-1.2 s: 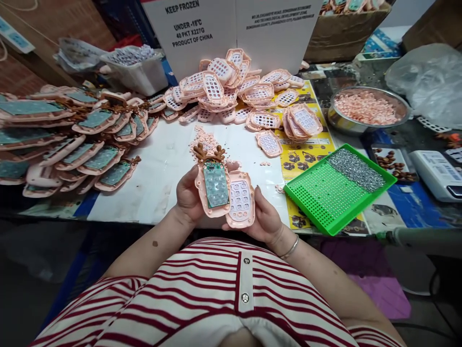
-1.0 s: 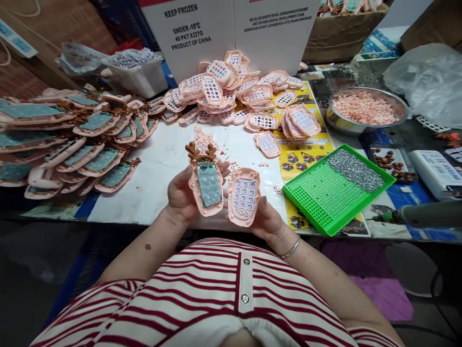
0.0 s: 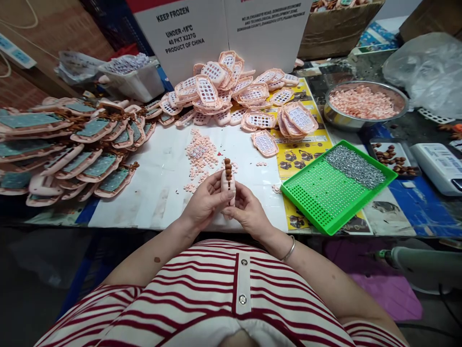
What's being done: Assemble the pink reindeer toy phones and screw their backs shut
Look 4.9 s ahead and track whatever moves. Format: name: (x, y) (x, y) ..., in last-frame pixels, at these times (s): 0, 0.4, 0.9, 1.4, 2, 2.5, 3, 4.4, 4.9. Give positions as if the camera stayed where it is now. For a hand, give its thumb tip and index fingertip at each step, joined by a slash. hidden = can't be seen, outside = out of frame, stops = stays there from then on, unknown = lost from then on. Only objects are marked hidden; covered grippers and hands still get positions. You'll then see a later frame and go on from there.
pink reindeer phone back shell with antlers: (226, 188) (227, 190) (219, 194) (218, 196) (245, 178) (221, 172) (222, 187) (258, 210) (260, 207)
pink phone keypad front shell: (232, 191) (233, 193) (227, 194) (224, 195) (246, 188) (222, 179) (224, 193) hidden hidden
grey electric screwdriver: (426, 262) (426, 262) (426, 262) (426, 262) (426, 262) (426, 262) (426, 262) outside (399, 162)
left hand: (236, 188)/(232, 173) (230, 197)/(234, 175) (221, 198)/(225, 186) (227, 197)/(225, 185) (240, 190)/(237, 175) (216, 165)/(228, 164) (218, 183)/(232, 176) (264, 203)/(266, 198) (268, 197)/(269, 197)
right hand: (219, 210)/(226, 181) (222, 215)/(224, 188) (222, 209)/(222, 202) (227, 207)/(224, 189) (245, 188)/(244, 182) (222, 188)/(229, 180) (218, 202)/(222, 187) (453, 228)/(388, 190) (316, 168)/(312, 156)

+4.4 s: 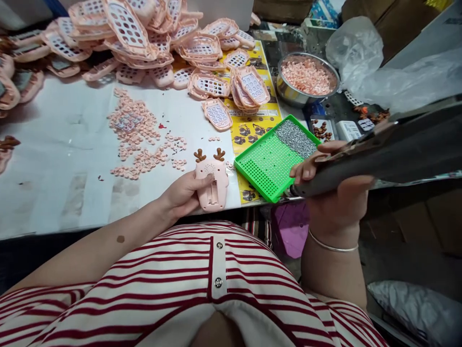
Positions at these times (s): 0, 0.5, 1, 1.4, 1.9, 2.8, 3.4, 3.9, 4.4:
grey electric screwdriver: (386, 154) (333, 123) (322, 127) (299, 127) (302, 131) (320, 116) (293, 126) (291, 128) (290, 130)
right hand: (360, 176)/(320, 149) (263, 132)/(263, 121) (263, 139)/(265, 125) (255, 145)/(263, 124) (226, 157)/(231, 149) (263, 131)/(268, 124) (255, 134)/(260, 125) unknown

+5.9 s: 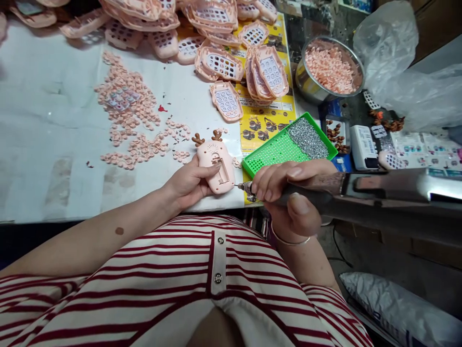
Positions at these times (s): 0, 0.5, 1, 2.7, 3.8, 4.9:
pink reindeer phone back shell with antlers: (216, 166) (216, 167) (217, 167) (216, 163) (187, 190) hidden
grey electric screwdriver: (368, 198) (357, 194) (363, 206) hidden (391, 181) (391, 181)
left hand: (223, 165)/(220, 149) (226, 168)/(221, 149) (227, 169)/(220, 149) (226, 164)/(217, 145) (174, 208)/(203, 171) unknown
right hand: (286, 200)/(296, 177) (257, 199)/(261, 182) (281, 198)/(274, 175) unknown

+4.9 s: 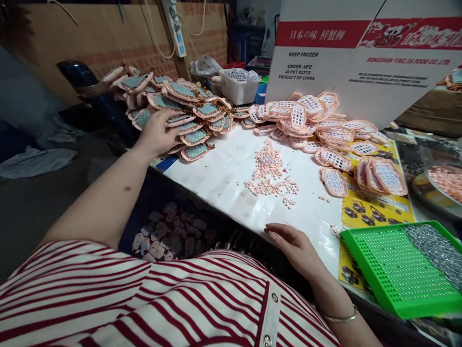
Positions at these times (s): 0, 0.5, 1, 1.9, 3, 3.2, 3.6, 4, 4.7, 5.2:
pink reindeer phone back shell with antlers: hidden hidden (263, 185) (263, 191) (272, 205) (278, 204) (282, 210) (281, 226) (285, 215) (288, 219)
pink phone keypad front shell: (334, 182) (334, 182) (334, 182) (321, 181) (301, 218) (292, 213) (298, 215) (304, 229) (303, 221) (308, 223)
right hand: (266, 231)/(262, 226) (272, 218)/(268, 221) (288, 197)/(287, 192) (310, 187)/(332, 182) (292, 226)/(284, 209) (275, 221)/(279, 199) (278, 223)/(281, 202) (284, 243)/(270, 222) (288, 227)/(281, 214) (295, 229)/(283, 216)

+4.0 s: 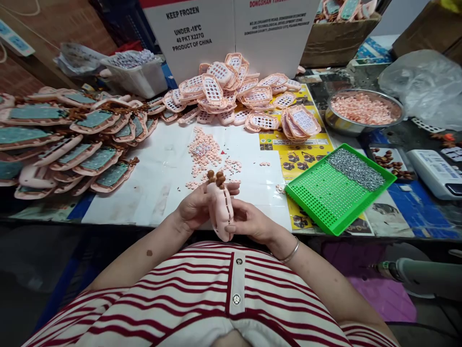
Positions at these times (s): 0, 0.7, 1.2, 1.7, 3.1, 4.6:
pink reindeer phone back shell with antlers: (219, 209) (222, 196) (224, 200) (232, 195) (222, 190) (256, 204)
pink phone keypad front shell: (228, 207) (228, 199) (230, 199) (230, 190) (229, 189) hidden
left hand: (219, 191)/(227, 182) (226, 194)/(234, 182) (230, 200)/(233, 186) (239, 196)/(237, 186) (208, 175)/(217, 167) (263, 195)/(263, 192)
right hand: (223, 227)/(213, 209) (226, 207)/(223, 195) (231, 206)/(222, 197) (238, 203)/(234, 190) (227, 211)/(227, 191) unknown

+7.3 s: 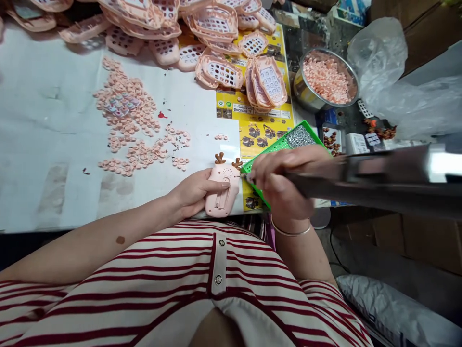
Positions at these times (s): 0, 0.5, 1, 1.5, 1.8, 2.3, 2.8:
grey electric screwdriver: (361, 149) (368, 141) (376, 147) (347, 147) (342, 136) (337, 122) hidden

